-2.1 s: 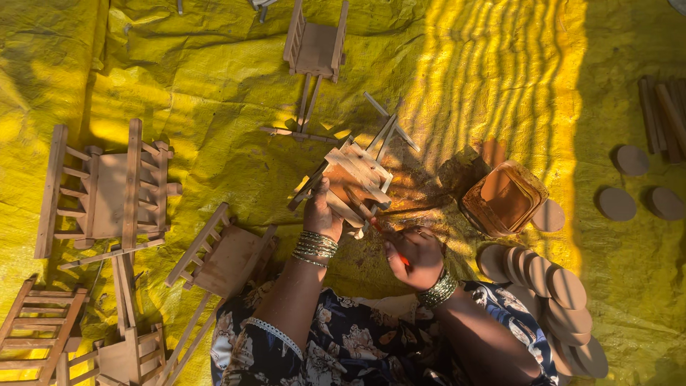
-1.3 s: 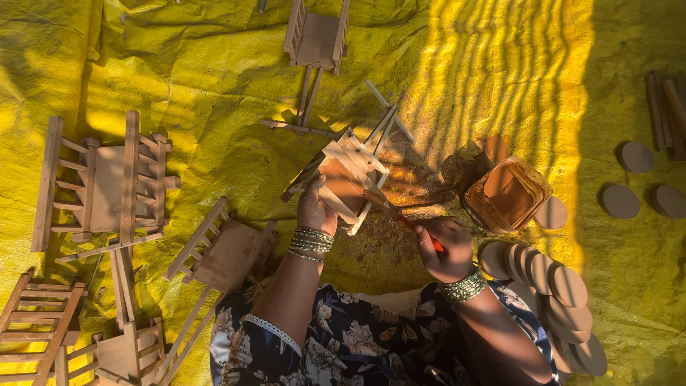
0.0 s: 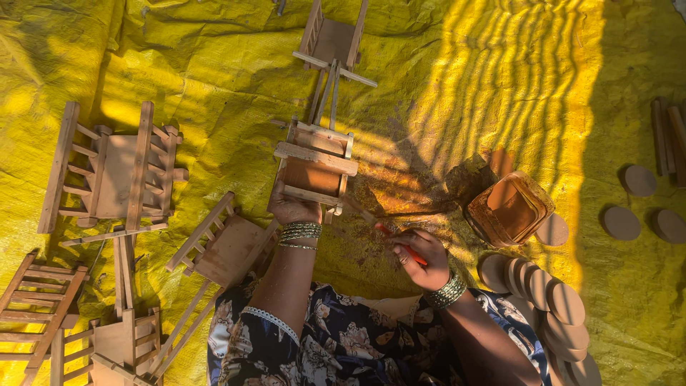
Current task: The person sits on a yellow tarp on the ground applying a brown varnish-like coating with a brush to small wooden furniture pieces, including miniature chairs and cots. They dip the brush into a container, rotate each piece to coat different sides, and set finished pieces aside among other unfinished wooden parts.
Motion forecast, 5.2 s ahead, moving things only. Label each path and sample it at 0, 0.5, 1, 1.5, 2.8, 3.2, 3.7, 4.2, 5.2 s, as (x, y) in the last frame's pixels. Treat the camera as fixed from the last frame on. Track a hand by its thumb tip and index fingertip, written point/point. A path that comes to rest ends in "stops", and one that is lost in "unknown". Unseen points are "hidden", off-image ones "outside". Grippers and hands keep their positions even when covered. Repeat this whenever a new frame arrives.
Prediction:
miniature wooden bullock cart: (315, 166) (323, 165) (339, 170) (342, 170) (334, 169) (329, 171) (331, 172) (336, 170) (340, 170)
red-handled paintbrush: (384, 231) (389, 233) (384, 235) (374, 240) (385, 232) (378, 233) (392, 231) (410, 220) (375, 236)
left hand: (278, 182)/(285, 164) (287, 180)/(293, 169) (305, 183)/(306, 186) (297, 190)/(300, 188) (291, 196)/(297, 171) (287, 186)/(294, 171) (292, 183)/(303, 170) (311, 181)/(322, 170) (325, 182)/(336, 179)
right hand: (397, 249)/(394, 237) (402, 249)/(398, 235) (391, 258)/(390, 243) (390, 260)/(388, 245) (401, 245)/(392, 234) (394, 251)/(389, 238) (403, 248)/(396, 233) (421, 231)/(415, 222) (383, 254)/(381, 241)

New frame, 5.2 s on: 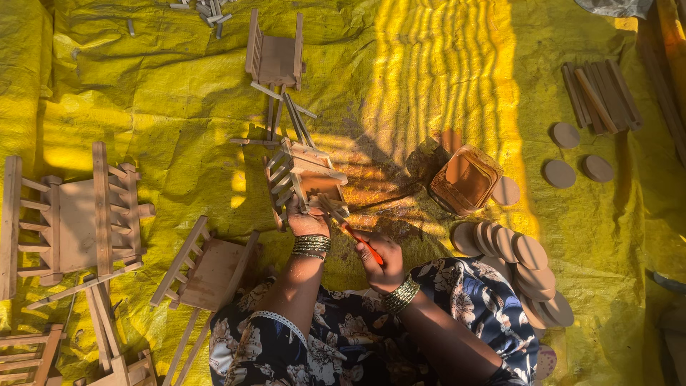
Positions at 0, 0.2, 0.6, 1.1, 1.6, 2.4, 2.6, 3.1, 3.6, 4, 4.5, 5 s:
red-handled paintbrush: (350, 231) (356, 230) (368, 217) (337, 234) (334, 236) (366, 212) (364, 216) (359, 225) (381, 217) (358, 229) (364, 225) (366, 212)
left hand: (293, 190)/(303, 186) (286, 183)/(298, 171) (281, 194)/(302, 181) (285, 198)/(305, 185) (286, 199)/(306, 186) (284, 195)/(304, 180) (286, 195)/(306, 181) (286, 194)/(306, 182) (293, 195)/(308, 182) (305, 196)/(308, 184) (313, 197)/(310, 188) (313, 199)/(315, 194)
right hand: (361, 245)/(357, 234) (365, 243)/(360, 231) (379, 230)/(375, 220) (345, 251)/(340, 237) (344, 253)/(339, 237) (377, 235)/(372, 221) (368, 237)/(365, 222) (366, 246)/(363, 236) (393, 239)/(388, 227) (374, 246)/(368, 235) (381, 230)/(371, 228) (382, 229)/(375, 219)

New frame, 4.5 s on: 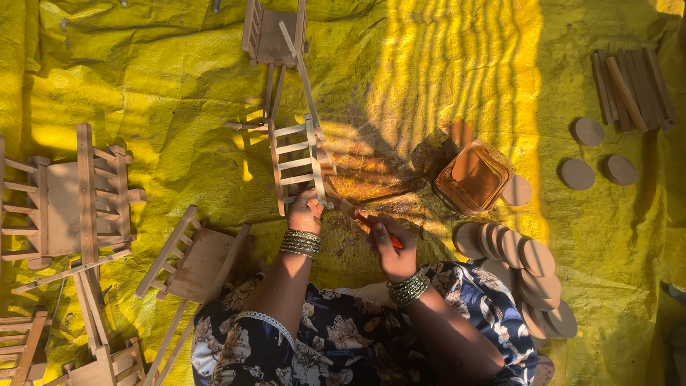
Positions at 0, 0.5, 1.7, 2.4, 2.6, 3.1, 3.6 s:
miniature wooden bullock cart: (302, 161) (314, 164) (320, 175) (319, 173) (317, 175) (302, 167) (277, 153)
red-handled paintbrush: (363, 219) (366, 206) (360, 211) (351, 225) (361, 215) (358, 219) (340, 226)
left hand: (312, 186)/(310, 176) (313, 188)/(315, 183) (273, 178)/(286, 173) (273, 173)/(281, 175) (269, 174)/(282, 173) (248, 170)/(269, 162) (228, 178)/(246, 165)
right hand: (380, 226)/(370, 223) (381, 225)/(375, 213) (383, 228)/(380, 220) (372, 240)/(363, 232) (375, 235)/(368, 223) (367, 230)/(363, 223) (349, 247)/(342, 234)

